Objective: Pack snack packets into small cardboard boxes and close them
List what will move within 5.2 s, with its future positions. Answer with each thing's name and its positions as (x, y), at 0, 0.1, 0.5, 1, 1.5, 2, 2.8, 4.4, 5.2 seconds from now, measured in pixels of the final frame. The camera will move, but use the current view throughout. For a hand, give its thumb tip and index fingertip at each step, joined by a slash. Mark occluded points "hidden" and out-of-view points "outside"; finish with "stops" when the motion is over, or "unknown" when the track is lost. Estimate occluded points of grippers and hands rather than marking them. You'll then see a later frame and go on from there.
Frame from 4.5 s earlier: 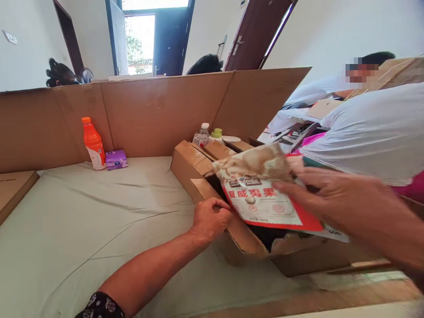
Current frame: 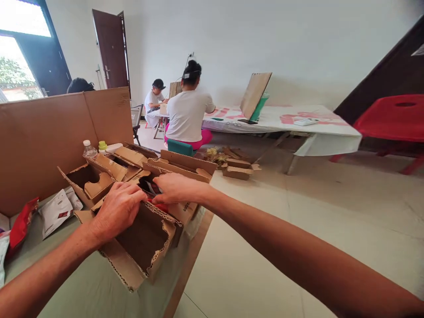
small cardboard box: (132, 243) (134, 239) (133, 238) (137, 245) (138, 231) stops
red snack packet: (156, 200) (156, 198) (156, 190) (73, 182) outside stops
purple tissue pack: hidden hidden hidden hidden hidden hidden (112, 170) outside outside
left hand: (136, 200)/(145, 205) (136, 200)/(145, 204) (135, 198)/(142, 207) (101, 257)/(99, 242) (33, 296)/(47, 281) (111, 178)/(113, 174) (110, 185)/(109, 180) (116, 186)/(115, 180) (112, 185)/(110, 180)
right hand: (155, 200)/(158, 194) (152, 203)/(155, 196) (160, 181)/(160, 185) (80, 159)/(89, 168) (30, 153)/(24, 161) unknown

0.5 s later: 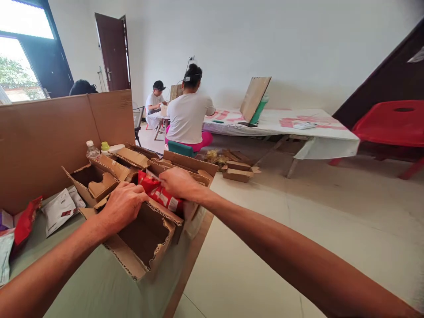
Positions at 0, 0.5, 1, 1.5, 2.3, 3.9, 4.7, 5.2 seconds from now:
red snack packet: (158, 191) (80, 180) outside stops
purple tissue pack: hidden hidden hidden hidden (114, 171) outside stops
small cardboard box with torn flaps: (176, 201) (176, 201) (176, 201) (176, 201) (176, 201) (176, 201) (176, 201) (165, 188)
left hand: (138, 198)/(144, 207) (106, 254)/(103, 240) (39, 292)/(52, 279) (114, 179)/(116, 174) (112, 185)/(112, 181) (118, 187)/(117, 180) (114, 186)/(112, 181) (121, 178)/(128, 165)
right hand: (162, 182)/(162, 185) (87, 159)/(95, 168) (38, 152)/(32, 160) unknown

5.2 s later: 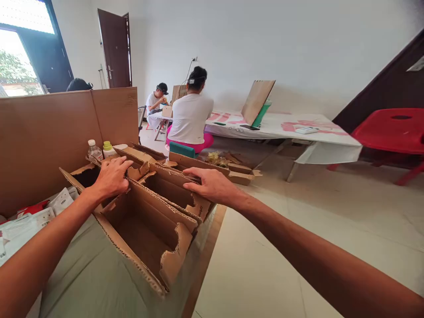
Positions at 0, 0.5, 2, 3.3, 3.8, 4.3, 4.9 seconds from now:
red snack packet: hidden hidden (16, 196) hidden hidden hidden outside
left hand: (126, 179)/(133, 166) (174, 184)/(173, 177) (150, 191)/(148, 180) (141, 168)/(140, 160) (139, 167)/(137, 162) (139, 167)/(136, 162) (133, 166)/(132, 158)
right hand: (183, 184)/(179, 175) (186, 170)/(182, 181) (21, 109)/(28, 117) (139, 163)/(142, 161) (138, 162)/(141, 158) (139, 163)/(142, 159) (146, 120)/(151, 121)

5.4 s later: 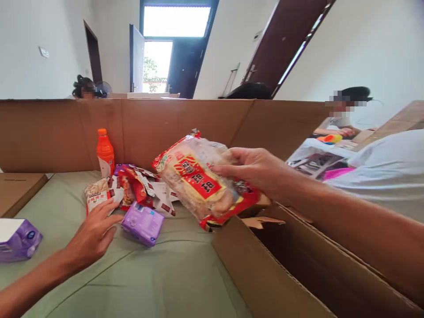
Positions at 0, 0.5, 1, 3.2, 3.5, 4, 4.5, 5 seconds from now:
small cardboard box: (291, 269) (291, 269) (291, 269) (291, 269) (295, 289) (133, 270) (142, 263) (138, 246)
clear and red rice cracker bag: (202, 179) (131, 158) (124, 164) stops
purple tissue pack: (142, 223) (142, 223) (140, 229) (162, 181) stops
left hand: (112, 226)/(126, 221) outside outside (103, 211)/(93, 194) (102, 252)/(98, 231) outside/(76, 248) (97, 295)/(96, 236) (104, 276)/(103, 243)
right hand: (206, 169)/(220, 165) (137, 155)/(137, 160) (153, 232)/(158, 225) (191, 230)/(196, 211) (278, 272)/(269, 262) outside/(191, 317) (175, 286)/(162, 268) (167, 269)/(167, 290)

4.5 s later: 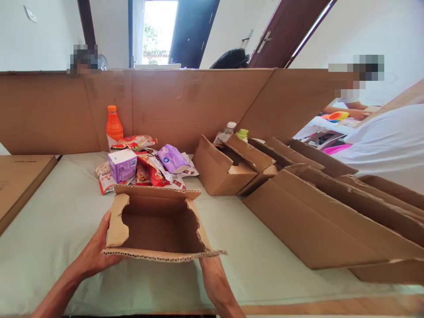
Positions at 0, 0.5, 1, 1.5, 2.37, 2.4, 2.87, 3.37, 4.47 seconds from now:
small cardboard box: (159, 227) (153, 215) (173, 223) (160, 217) (150, 214) (150, 213) (164, 218) (165, 222) (151, 215)
purple tissue pack: (123, 165) (123, 165) (123, 165) (123, 165) (123, 165) (123, 165) (123, 165) hidden (127, 209)
left hand: (127, 250)/(118, 206) (128, 238)/(122, 213) (130, 243)/(120, 219) (116, 243)/(110, 215) (110, 225)/(124, 217) (110, 226)/(124, 217) (110, 238)/(122, 234) (111, 242)/(122, 233) (113, 227)/(122, 202)
right hand: (193, 241)/(179, 230) (185, 229)/(184, 245) (186, 232)/(181, 230) (185, 224)/(181, 220) (193, 235)/(182, 216) (194, 236)/(181, 215) (163, 171)/(153, 167) unknown

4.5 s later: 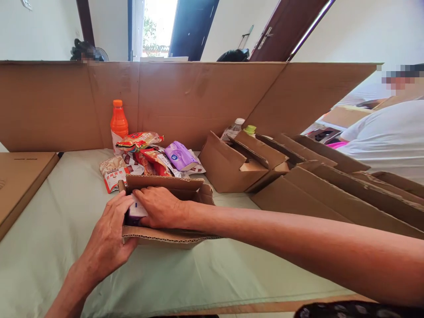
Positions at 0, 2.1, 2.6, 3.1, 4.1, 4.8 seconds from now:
purple tissue pack: (181, 156) (208, 171) (211, 174) (207, 182) (176, 210) (176, 213)
purple tissue pack: (138, 208) (145, 210) (145, 210) (152, 210) (143, 209) (145, 208)
right hand: (144, 221)/(138, 200) (209, 170)/(218, 165) (218, 170)/(225, 162) (225, 192)/(214, 151) (189, 217)/(179, 205) (187, 226)/(176, 211)

